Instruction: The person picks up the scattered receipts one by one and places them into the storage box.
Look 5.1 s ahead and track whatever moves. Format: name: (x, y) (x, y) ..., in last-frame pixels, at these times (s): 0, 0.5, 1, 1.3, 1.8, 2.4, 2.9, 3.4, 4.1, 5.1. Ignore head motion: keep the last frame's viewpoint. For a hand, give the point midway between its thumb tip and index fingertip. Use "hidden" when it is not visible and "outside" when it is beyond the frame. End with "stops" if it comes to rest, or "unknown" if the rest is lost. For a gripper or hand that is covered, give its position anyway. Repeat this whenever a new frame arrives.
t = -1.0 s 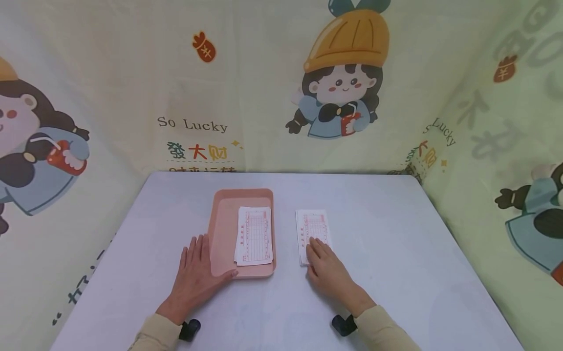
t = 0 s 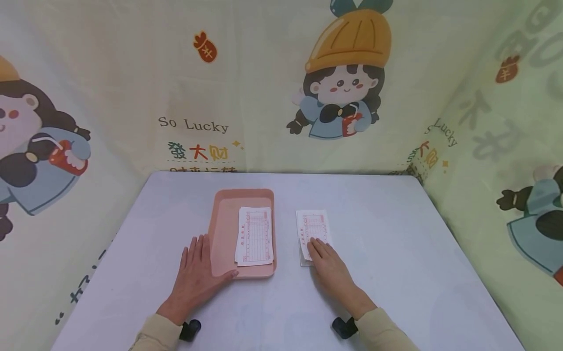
white receipt with red print: (314, 234) (314, 233) (314, 230) (310, 226) (300, 222) (282, 219) (267, 223) (253, 227) (254, 234) (255, 240)
right hand: (313, 257) (313, 253) (312, 248) (310, 244) (299, 240) (283, 238) (265, 243) (252, 246) (247, 250) (270, 240)

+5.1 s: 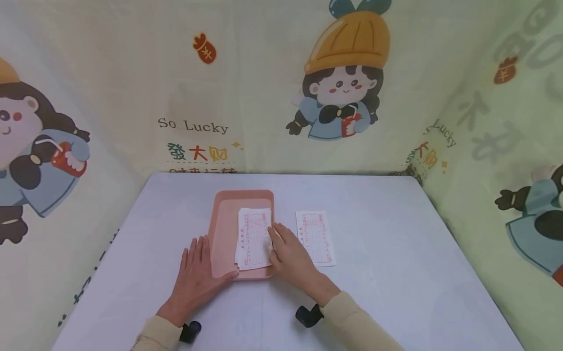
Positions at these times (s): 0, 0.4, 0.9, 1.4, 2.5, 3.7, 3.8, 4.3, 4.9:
right hand: (270, 241) (286, 242) (298, 246) (307, 250) (307, 259) (306, 260) (308, 260) (309, 260) (312, 256)

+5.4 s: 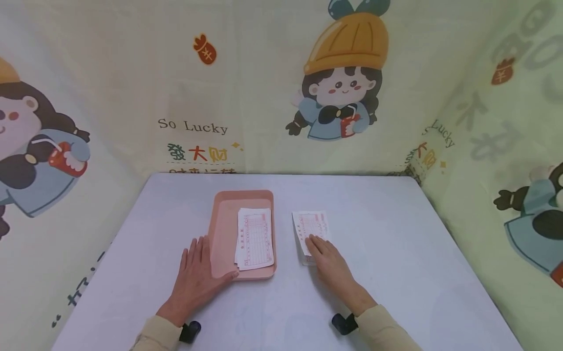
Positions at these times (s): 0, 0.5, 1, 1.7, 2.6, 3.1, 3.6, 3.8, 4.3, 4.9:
white receipt with red print: (310, 234) (308, 232) (307, 225) (291, 219) (264, 224) (255, 227) (254, 231) (253, 235) (254, 241) (256, 241)
right hand: (313, 251) (314, 248) (312, 243) (295, 236) (265, 243) (256, 245) (252, 248) (250, 250) (251, 253) (266, 244)

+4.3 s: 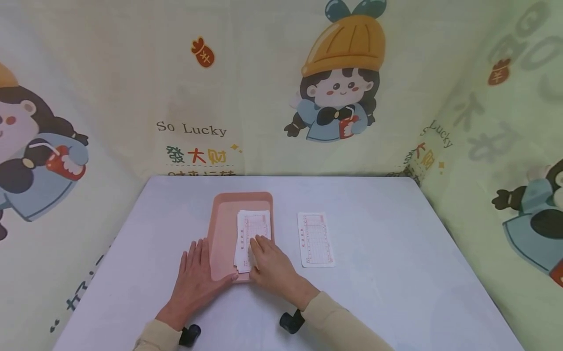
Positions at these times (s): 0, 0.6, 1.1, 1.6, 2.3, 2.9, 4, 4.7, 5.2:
right hand: (250, 255) (265, 245) (277, 244) (291, 245) (304, 251) (308, 255) (308, 260) (310, 259) (311, 255)

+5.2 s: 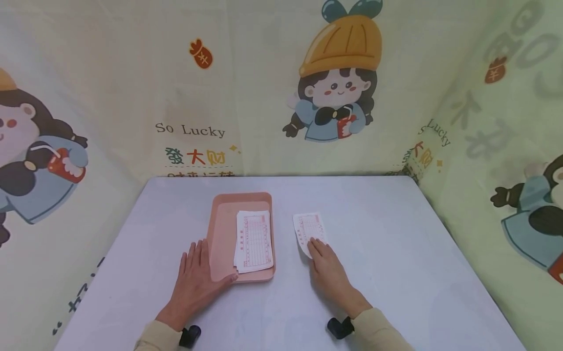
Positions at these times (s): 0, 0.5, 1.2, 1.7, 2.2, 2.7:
white receipt with red print: (311, 235) (308, 231) (300, 223) (278, 218) (263, 222) (256, 231)
right hand: (311, 254) (311, 246) (302, 237) (280, 235) (263, 241) (253, 247)

